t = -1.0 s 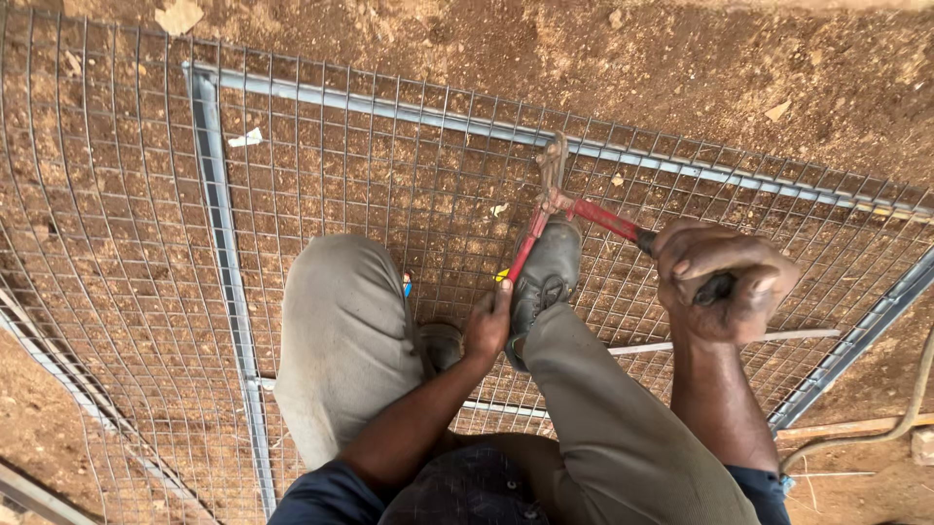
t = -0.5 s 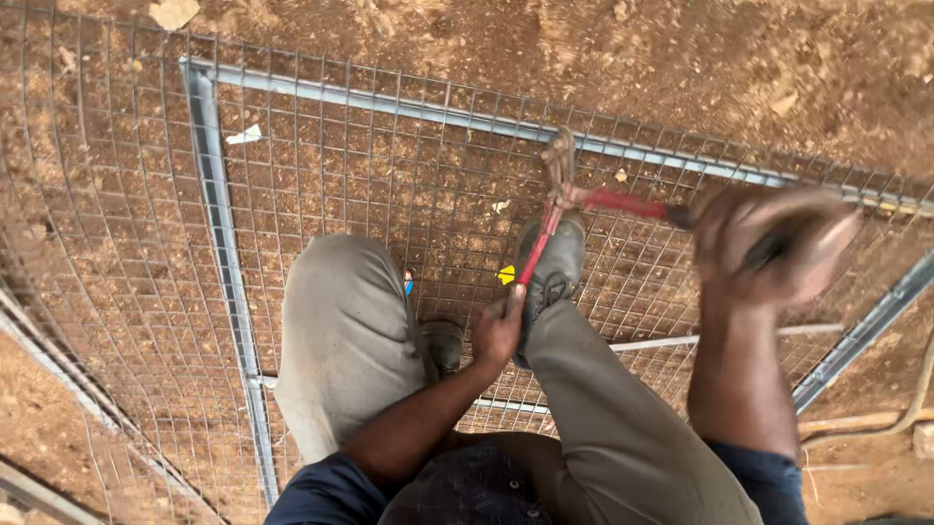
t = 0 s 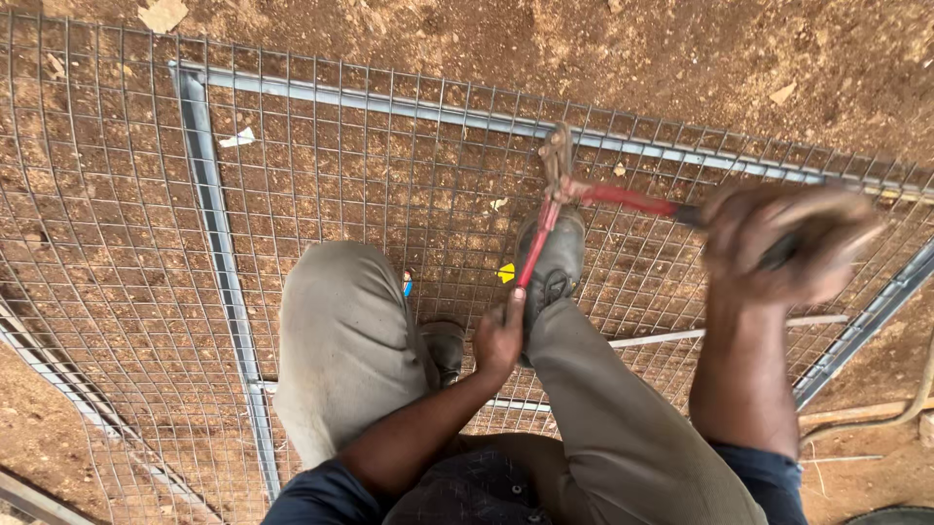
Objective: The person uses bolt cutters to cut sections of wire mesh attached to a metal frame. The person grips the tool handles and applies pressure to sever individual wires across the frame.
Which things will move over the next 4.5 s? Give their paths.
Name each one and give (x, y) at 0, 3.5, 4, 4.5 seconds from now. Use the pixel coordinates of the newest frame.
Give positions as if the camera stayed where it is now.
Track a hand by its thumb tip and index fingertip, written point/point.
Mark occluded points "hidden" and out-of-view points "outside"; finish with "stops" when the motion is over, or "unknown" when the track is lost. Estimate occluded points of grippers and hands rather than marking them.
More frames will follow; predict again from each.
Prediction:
red-handled bolt cutters: (563, 191) (564, 109) (561, 113) (562, 120)
right hand: (883, 232)/(777, 228) (924, 68)/(856, 105) (925, 70)/(850, 114) (927, 77)/(853, 121)

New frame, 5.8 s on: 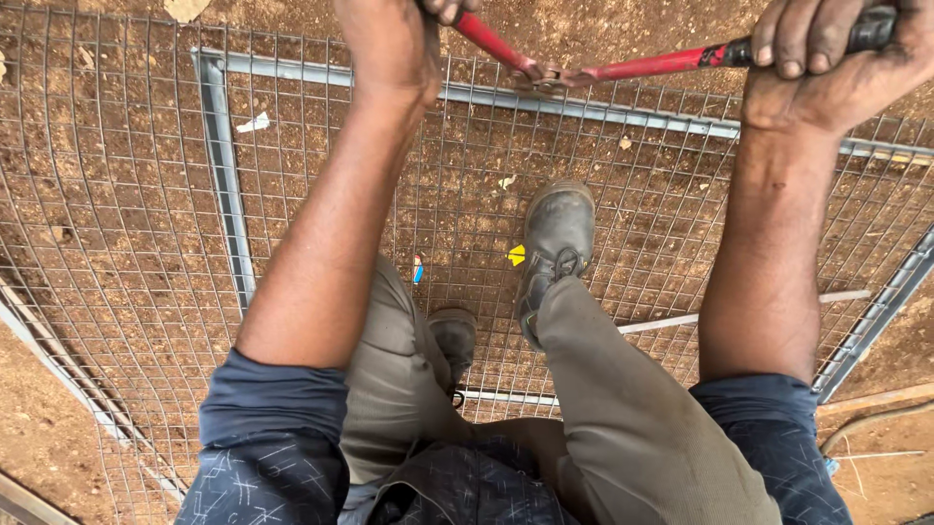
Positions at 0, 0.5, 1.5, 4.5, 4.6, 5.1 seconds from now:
red-handled bolt cutters: (550, 77) (534, 81) (561, 90) (508, 85) (512, 96) (530, 102)
right hand: outside/(830, 59) outside/(803, 30) (753, 55)/(735, 36) (804, 10)/outside (792, 52)/(794, 37) (712, 86)/(703, 44)

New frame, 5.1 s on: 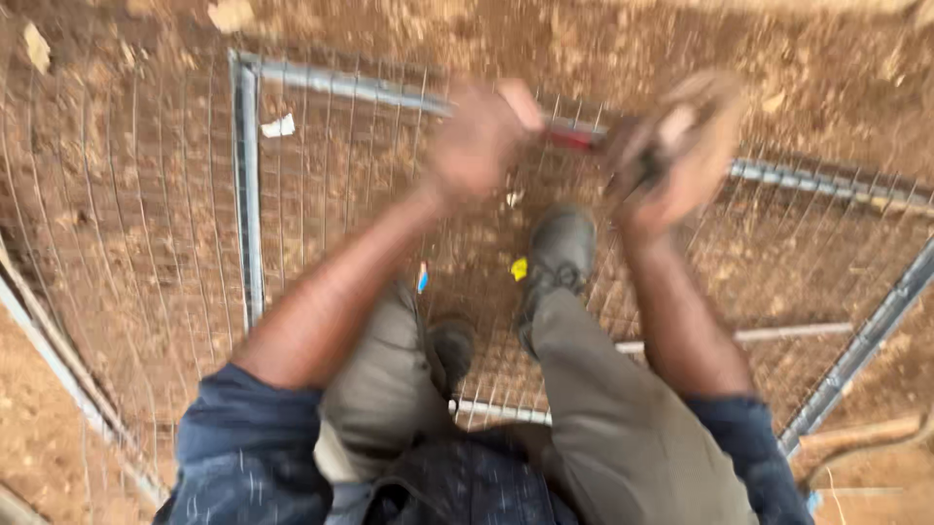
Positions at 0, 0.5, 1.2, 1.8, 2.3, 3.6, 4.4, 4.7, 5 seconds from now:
red-handled bolt cutters: (552, 133) (495, 104) (484, 139) (487, 147) (484, 120) (467, 139) (456, 100) (443, 99) (442, 102)
left hand: (519, 151)/(510, 161) outside/(349, 52) (414, 162)/(409, 191) (470, 190)/(463, 208) (339, 18)/(369, 81) (432, 164)/(438, 183) outside/(273, 30) outside/(272, 32) outside/(302, 36)
right hand: (713, 130)/(705, 94) (775, 25)/outside (682, 192)/(658, 186) (624, 208)/(618, 185) (733, 30)/(720, 17) (615, 157)/(603, 148) outside outside outside

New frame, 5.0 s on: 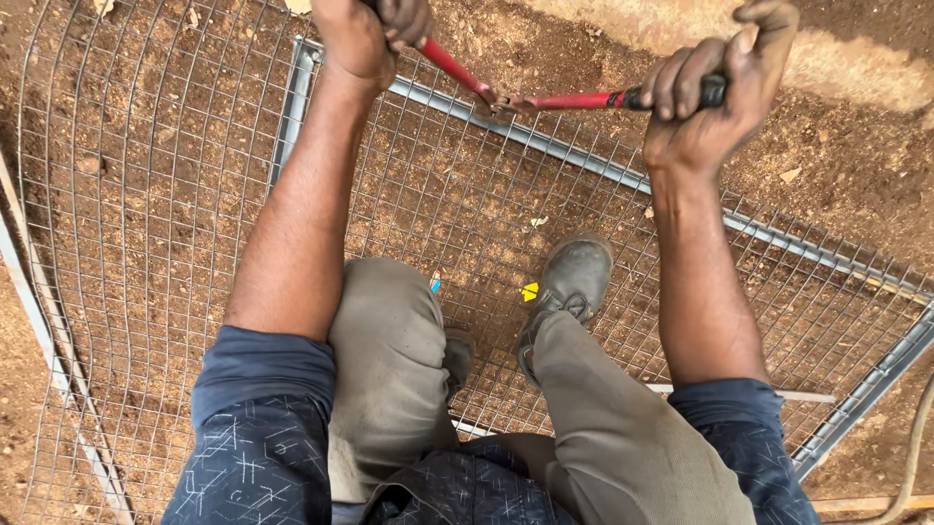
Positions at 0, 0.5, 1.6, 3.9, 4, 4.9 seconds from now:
red-handled bolt cutters: (505, 104) (500, 126) (486, 99) (462, 87) (462, 89) (445, 85)
left hand: outside/(382, 18) (439, 82)/(462, 120) outside unknown
right hand: (745, 42)/(742, 22) (656, 145)/(651, 128) (735, 34)/(739, 18) (703, 17)/(706, 2) (692, 22)/(698, 7) (582, 121)/(567, 90)

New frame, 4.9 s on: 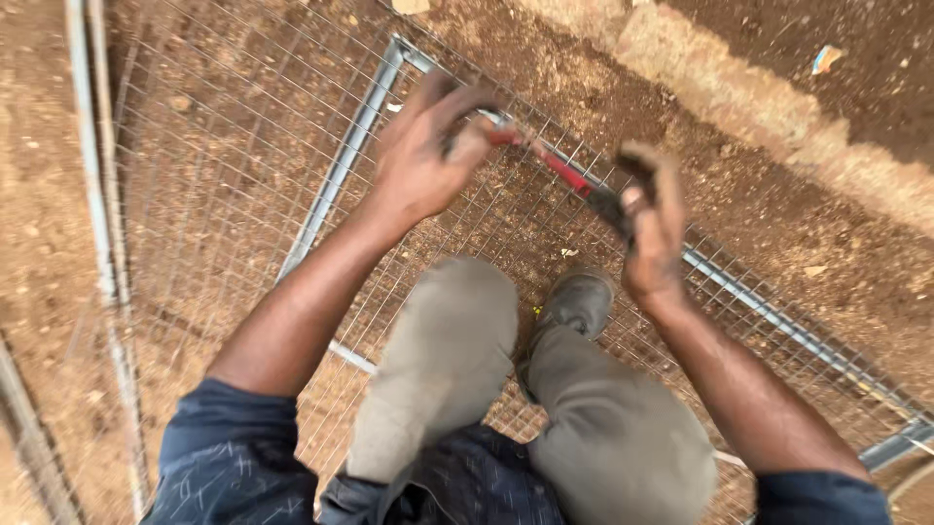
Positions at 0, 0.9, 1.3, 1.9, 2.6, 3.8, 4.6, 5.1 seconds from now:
red-handled bolt cutters: (524, 139) (512, 152) (484, 164) (468, 161) (471, 143) (470, 123) (462, 148) (438, 115)
left hand: (471, 116)/(474, 126) (443, 201)/(447, 189) (388, 213)/(395, 216) (390, 192)/(395, 188) (384, 161)/(387, 160) (370, 138)/(378, 142) (391, 201)/(397, 191) (334, 135)/(347, 139)
right hand: (635, 197)/(628, 166) (559, 235)/(542, 227) (526, 293)/(528, 265) (491, 260)/(501, 241) (506, 251)/(514, 234) (519, 232)/(522, 213) (447, 229)/(461, 212) (481, 230)/(482, 212)

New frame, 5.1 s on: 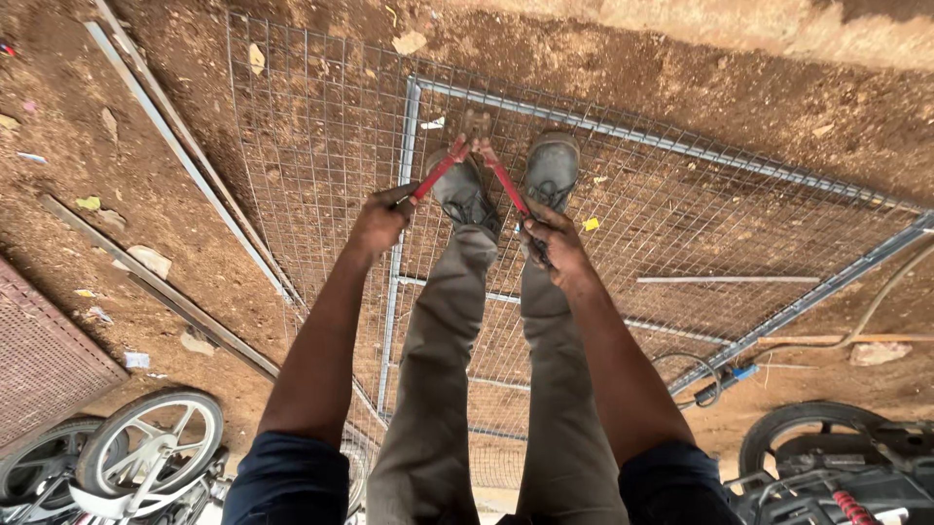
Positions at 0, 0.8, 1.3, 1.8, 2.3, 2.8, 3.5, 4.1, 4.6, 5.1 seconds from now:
red-handled bolt cutters: (473, 147) (477, 140) (471, 154) (456, 138) (459, 127) (455, 136) (458, 143) (438, 139) stops
left hand: (415, 201)/(419, 189) (419, 192)/(424, 181) (404, 201)/(409, 182) (394, 193)/(396, 175) (394, 186)/(399, 167) (395, 191)/(399, 174) (440, 209)/(427, 189) (382, 198)/(386, 182) (385, 186)/(389, 174) (395, 199)/(390, 187)
right hand: (530, 224)/(525, 202) (523, 216)/(521, 195) (525, 238)/(524, 206) (522, 216)/(518, 191) (528, 208)/(522, 185) (528, 213)/(521, 192) (469, 217)/(470, 198) (502, 214)/(496, 190) (508, 203)/(500, 181) (475, 217)/(475, 199)

